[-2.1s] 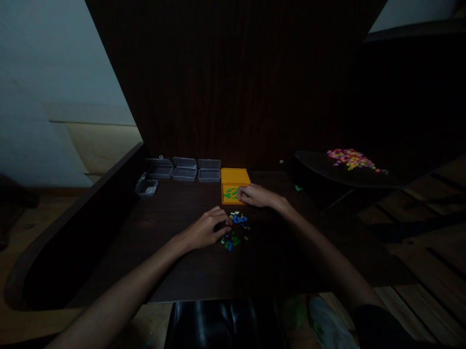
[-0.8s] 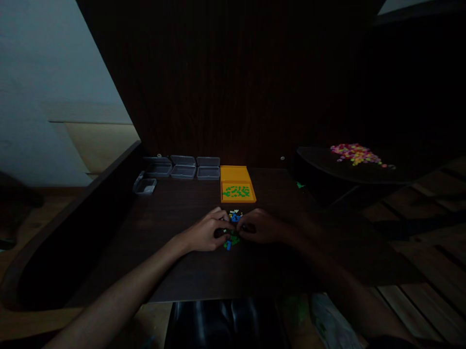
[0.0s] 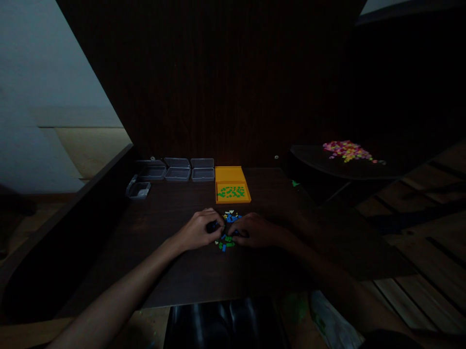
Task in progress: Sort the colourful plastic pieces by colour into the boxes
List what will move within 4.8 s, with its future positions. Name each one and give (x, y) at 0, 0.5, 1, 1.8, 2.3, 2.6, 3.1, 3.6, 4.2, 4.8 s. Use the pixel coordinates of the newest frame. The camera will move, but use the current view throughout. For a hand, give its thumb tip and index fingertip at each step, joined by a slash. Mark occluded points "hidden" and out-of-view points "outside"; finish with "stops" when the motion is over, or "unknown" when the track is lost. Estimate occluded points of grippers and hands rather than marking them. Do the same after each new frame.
small green plastic piece: hidden (231, 233) (234, 221) (229, 188) (227, 188) (230, 189) hidden hidden hidden hidden
small green plastic piece: hidden hidden (221, 222) (219, 218) (220, 217) (219, 212) (221, 209) (221, 213) (233, 194) (229, 190)
left hand: (222, 229)/(223, 230) (220, 223)/(222, 224) (221, 222)/(224, 223) (219, 220)/(223, 218) (218, 220)/(224, 217) (218, 217)/(223, 210) (217, 213)/(219, 204) (218, 215)/(220, 206) (215, 212)/(218, 204) (213, 211)/(217, 203)
right hand: (236, 241)/(229, 239) (235, 238)/(232, 237) (234, 224)/(235, 222) (232, 190)/(229, 189) (231, 190)/(227, 188) (234, 190)/(229, 189) (226, 213)/(223, 211) (224, 215)/(221, 214) (233, 194)/(232, 196) (231, 192)/(228, 193)

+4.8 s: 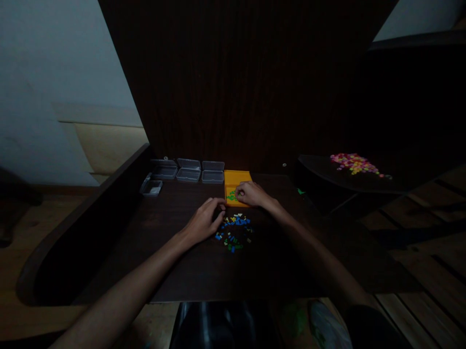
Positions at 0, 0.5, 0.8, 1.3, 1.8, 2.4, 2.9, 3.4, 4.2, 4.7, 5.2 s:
small green plastic pieces: hidden hidden hidden hidden hidden hidden hidden hidden hidden (234, 234) (246, 209)
left hand: (223, 212)/(227, 206) (229, 225)/(234, 226) (231, 239)/(236, 242) (230, 239)/(233, 242) (229, 238)/(231, 240) (231, 236)/(232, 239) (229, 236)/(231, 238) (229, 238)/(232, 238) (226, 228)/(230, 232) (224, 220)/(226, 228) (222, 217)/(226, 225)
right hand: (238, 196)/(235, 197) (240, 212)/(238, 214) (241, 241)/(238, 242) (242, 243)/(238, 244) (241, 241)/(237, 241) (241, 241)/(237, 241) (241, 241)/(238, 240) (241, 241)/(238, 240) (238, 241)/(231, 238) (238, 239)/(236, 237) (249, 212)/(247, 211)

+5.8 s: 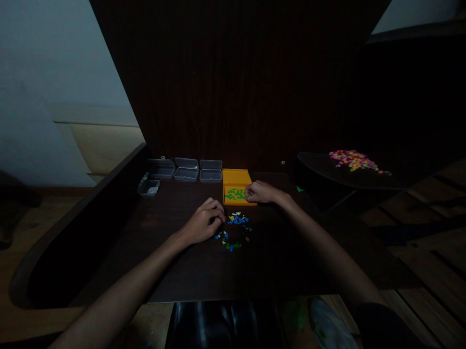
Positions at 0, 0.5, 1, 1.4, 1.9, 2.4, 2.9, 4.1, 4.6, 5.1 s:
small green plastic pieces: hidden hidden hidden hidden hidden hidden (236, 246) (236, 246) (237, 243) (241, 218)
small green plastic piece: hidden hidden hidden hidden hidden hidden hidden hidden (235, 242) (229, 216)
left hand: (220, 217)/(225, 225) (220, 218)/(225, 225) (220, 218)/(225, 225) (220, 218)/(225, 226) (221, 219)/(226, 226) (221, 219)/(226, 227) (221, 219)/(226, 227) (235, 255)/(234, 249) (234, 241)/(234, 243) (230, 216)/(228, 217)
right hand: (249, 199)/(247, 200) (250, 198)/(246, 196) (251, 195)/(247, 198) (252, 196)/(248, 199) (252, 195)/(248, 198) (250, 196)/(248, 198) (249, 195)/(246, 196) (242, 249)/(239, 243) (240, 247)/(238, 244) (242, 220)/(242, 225)

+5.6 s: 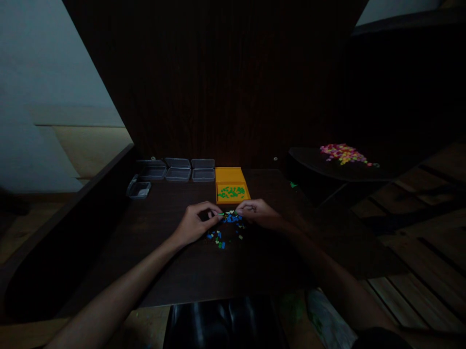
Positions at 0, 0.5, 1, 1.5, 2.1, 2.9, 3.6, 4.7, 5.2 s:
small green plastic pieces: (237, 211) (240, 195) (240, 192) (240, 192) (241, 190) hidden hidden hidden hidden
small green plastic piece: (221, 215) (222, 212) (223, 212) (222, 212) (222, 213) (223, 212) (245, 192) hidden hidden
left hand: (224, 218)/(222, 214) (223, 214)/(223, 212) (222, 215)/(223, 213) (222, 215)/(224, 214) (221, 215)/(224, 213) (221, 215)/(221, 206) (219, 223)/(224, 224) (214, 238)/(220, 237) (213, 241)/(219, 243)
right hand: (237, 211)/(237, 215) (240, 195)/(243, 198) (243, 193)/(243, 196) (244, 193)/(241, 194) (246, 191)/(241, 189) (227, 215)/(223, 211) (246, 194)/(246, 193) (228, 238)/(225, 237) (223, 250)/(221, 245)

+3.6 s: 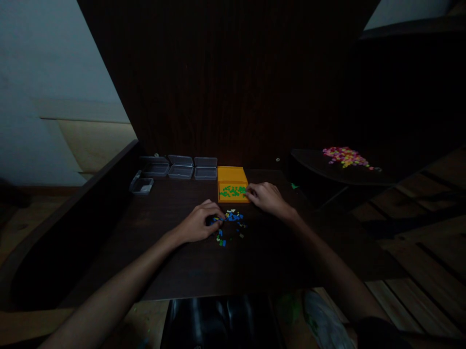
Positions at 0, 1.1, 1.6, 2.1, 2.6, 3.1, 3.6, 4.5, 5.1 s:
small green plastic piece: hidden hidden hidden hidden (221, 234) (220, 209) (213, 194) (221, 189) hidden
left hand: (221, 222)/(225, 222) (215, 236)/(221, 235) (214, 238)/(220, 241) (214, 238)/(221, 242) (220, 234)/(222, 237) (219, 210)/(222, 210) (212, 196)/(214, 194) (220, 186)/(222, 187) (212, 193)/(216, 193)
right hand: (248, 194)/(247, 193) (229, 237)/(226, 235) (224, 248)/(222, 243) (230, 246)/(225, 241) (230, 246)/(224, 241) (229, 244)/(225, 243) (226, 244)/(222, 239) stops

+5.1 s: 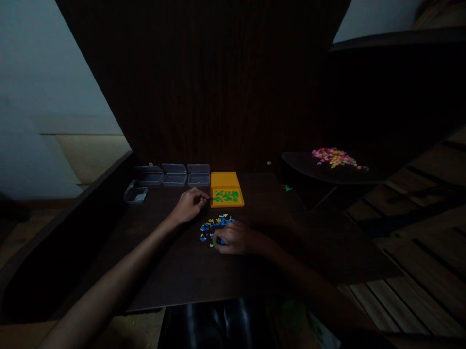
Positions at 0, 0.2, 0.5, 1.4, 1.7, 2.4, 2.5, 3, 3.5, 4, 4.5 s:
small green plastic piece: (215, 245) (215, 245) (216, 245) (217, 245) (218, 235) (230, 198) (230, 197) hidden hidden hidden hidden
left hand: (204, 199)/(209, 199) (201, 205)/(205, 204) (203, 211)/(207, 209) (202, 210)/(207, 208) (201, 210)/(206, 208) (202, 211)/(208, 208) (202, 211)/(208, 209) (203, 212)/(208, 211) (206, 219)/(209, 221) stops
right hand: (218, 250)/(214, 244) (218, 250)/(216, 243) (219, 250)/(216, 243) (219, 249)/(217, 242) (222, 241)/(220, 235) (234, 202)/(231, 203) (234, 202)/(230, 202) (236, 209)/(233, 208) (227, 247)/(225, 244) stops

